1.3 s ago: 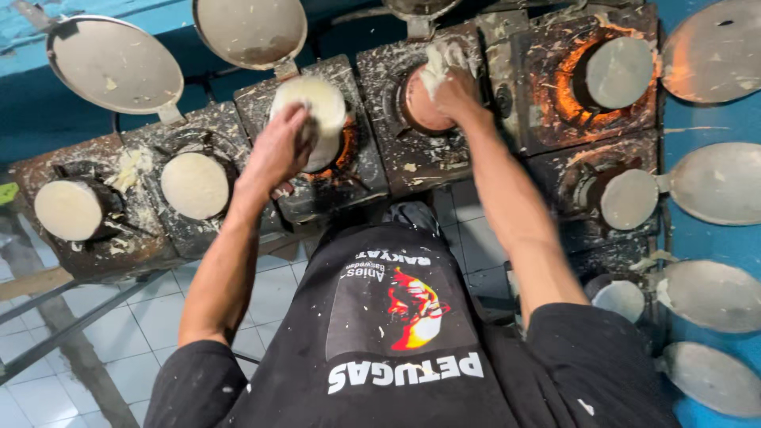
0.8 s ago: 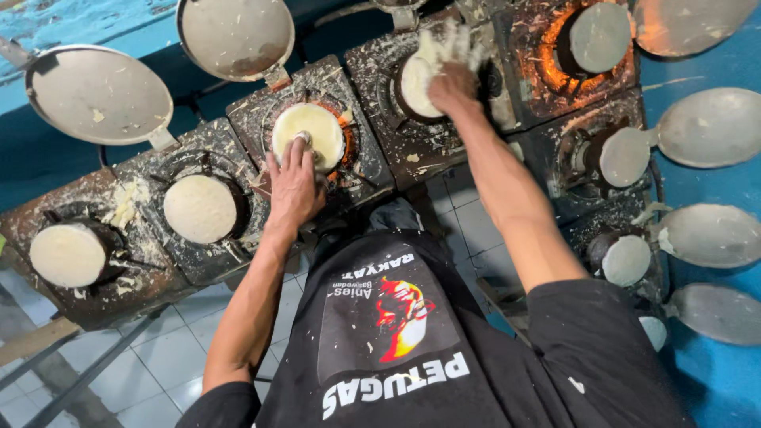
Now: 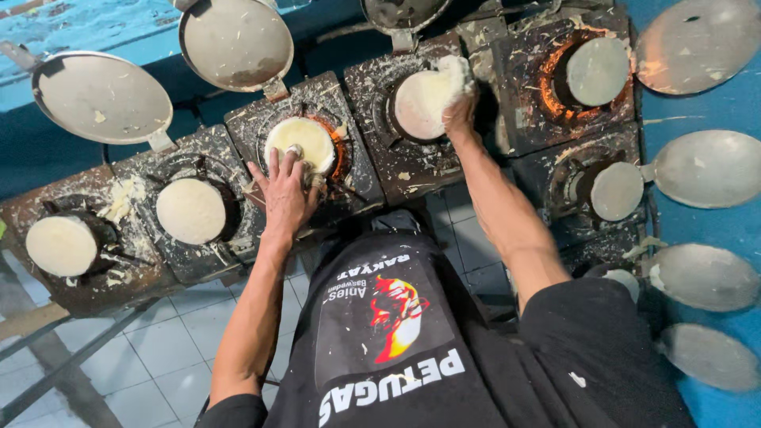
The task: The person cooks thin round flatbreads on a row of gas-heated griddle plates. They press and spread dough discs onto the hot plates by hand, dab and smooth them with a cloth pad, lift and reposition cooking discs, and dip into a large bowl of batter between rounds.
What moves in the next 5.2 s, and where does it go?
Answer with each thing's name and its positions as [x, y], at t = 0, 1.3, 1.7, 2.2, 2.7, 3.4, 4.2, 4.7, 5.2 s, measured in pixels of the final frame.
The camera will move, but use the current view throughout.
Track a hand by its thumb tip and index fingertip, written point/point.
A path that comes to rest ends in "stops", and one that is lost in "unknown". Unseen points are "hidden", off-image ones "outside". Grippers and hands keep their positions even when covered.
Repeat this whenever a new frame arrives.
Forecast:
lump of white dough: [451, 83] [481, 79] [409, 128] [292, 154] [283, 170] [306, 136] [345, 121] [373, 143] [318, 197]
stack of thin yellowish flatbreads: [300, 146] [300, 146] [178, 149] [180, 202] [187, 203] [187, 203] [187, 203] [165, 208] outside
left hand: [318, 184]/[302, 160] [311, 186]/[301, 165] [181, 173]/[168, 160] [207, 231]/[194, 216] [228, 219]/[208, 205] [226, 216]/[204, 207] [245, 217]/[208, 205] [171, 205]/[172, 200] [65, 252]/[41, 247]
right hand: [407, 84]/[431, 61] [495, 42]/[459, 55] [407, 97]/[387, 99] [280, 184]/[272, 160] [261, 196]/[254, 157] [307, 135]/[299, 125] [361, 78]/[331, 92] [368, 113]/[350, 115] [325, 167]/[303, 170]

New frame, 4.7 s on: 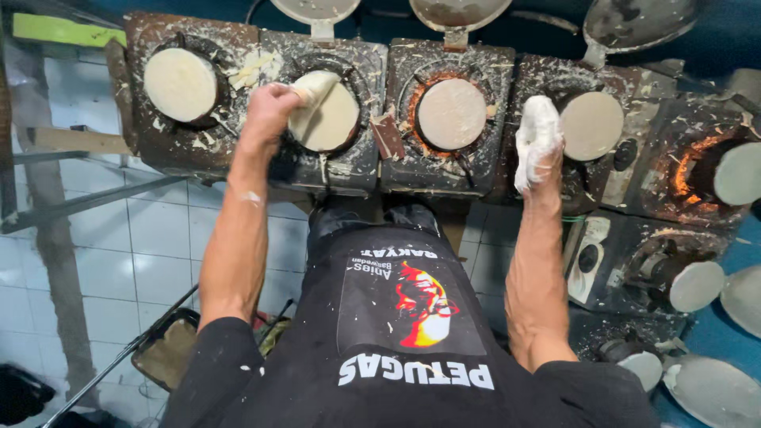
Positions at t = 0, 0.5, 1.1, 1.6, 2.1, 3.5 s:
lump of white dough: [537, 137] [450, 161] [389, 222] [401, 224] [393, 194] [344, 103]
stack of thin yellowish flatbreads: [310, 97] [136, 46] [141, 83] [141, 83] [141, 83] hidden
thin round pale flatbread: [332, 120] [332, 120] [332, 120] [328, 116] [154, 10] [173, 82]
left hand: [307, 97]/[304, 92] [186, 90]/[165, 73] [214, 143]/[205, 100] [313, 141]/[315, 128] [168, 66]/[160, 45] [177, 128]/[164, 100]
right hand: [559, 106]/[528, 99] [478, 136]/[450, 128] [409, 214]/[384, 198] [425, 231]/[413, 197] [416, 174]/[393, 163] [313, 105]/[328, 86]

